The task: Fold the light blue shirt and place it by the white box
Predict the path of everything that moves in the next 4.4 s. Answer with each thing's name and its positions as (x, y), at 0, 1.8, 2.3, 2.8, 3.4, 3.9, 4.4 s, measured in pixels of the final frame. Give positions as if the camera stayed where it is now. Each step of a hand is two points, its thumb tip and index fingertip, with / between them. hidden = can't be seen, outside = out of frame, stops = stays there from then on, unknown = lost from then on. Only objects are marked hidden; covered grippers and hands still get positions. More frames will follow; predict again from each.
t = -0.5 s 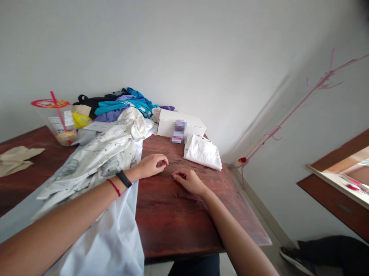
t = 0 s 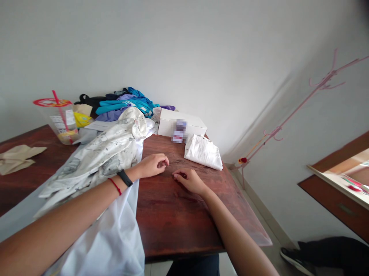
white striped shirt: (203, 153) hidden (194, 156) (190, 156) (184, 168) (156, 198) (159, 199)
left hand: (164, 166)/(168, 167) (165, 164)/(167, 165) (162, 150)/(163, 150) (158, 145)/(164, 144) (166, 149)/(169, 153) (163, 147)/(172, 156) (154, 177)/(167, 190)

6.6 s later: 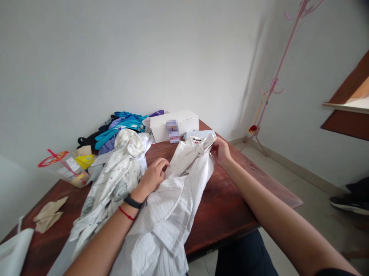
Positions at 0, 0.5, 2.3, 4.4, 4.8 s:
white striped shirt: (172, 198) (170, 209) (165, 207) (183, 218) (179, 212)
left hand: (161, 172)/(170, 168) (181, 179)/(183, 164) unknown
right hand: (211, 144)/(215, 144) (192, 159)/(196, 156) (189, 152)/(195, 145) unknown

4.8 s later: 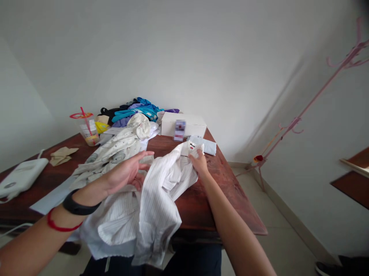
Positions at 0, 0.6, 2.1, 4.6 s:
white striped shirt: (157, 193) (147, 186) (166, 187) (154, 195)
left hand: (148, 152)/(155, 154) (137, 144)/(143, 140) (174, 182)/(180, 166) unknown
right hand: (189, 154)/(195, 148) (183, 155)/(182, 153) (180, 171)/(173, 163) (182, 157)/(182, 157)

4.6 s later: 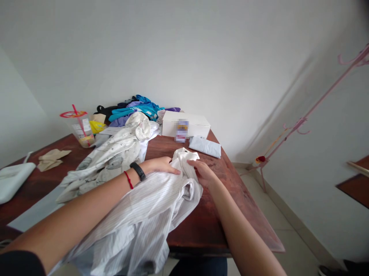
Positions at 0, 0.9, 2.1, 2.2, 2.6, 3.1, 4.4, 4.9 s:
white striped shirt: (156, 205) (159, 202) (162, 199) (162, 199) (161, 203) (157, 207) hidden hidden
right hand: (186, 162)/(186, 161) (180, 163)/(181, 162) (189, 163)/(192, 158) (188, 164)/(190, 158) (183, 169)/(182, 159) (180, 168)/(181, 157) unknown

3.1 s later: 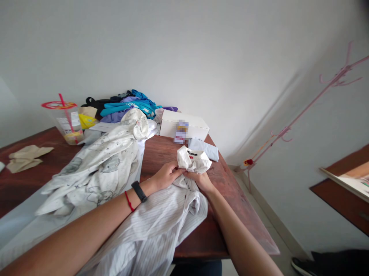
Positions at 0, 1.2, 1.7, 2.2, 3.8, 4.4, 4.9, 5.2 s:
white striped shirt: (164, 217) hidden hidden (84, 181) hidden (121, 155) stops

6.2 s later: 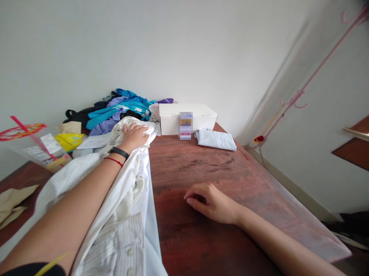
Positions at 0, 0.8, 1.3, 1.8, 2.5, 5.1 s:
light blue shirt: (216, 140) (216, 140) (216, 140) (218, 139) (222, 157) (183, 171)
left hand: (149, 134)/(148, 129) (146, 134)/(148, 132) (173, 131)/(178, 127) (215, 151)/(224, 138) (214, 157)/(218, 157) unknown
right hand: (191, 201)/(186, 203) (191, 205)/(200, 205) (191, 210)/(201, 208) (192, 206)/(202, 205) (191, 206)/(201, 204) (205, 185)/(202, 173)

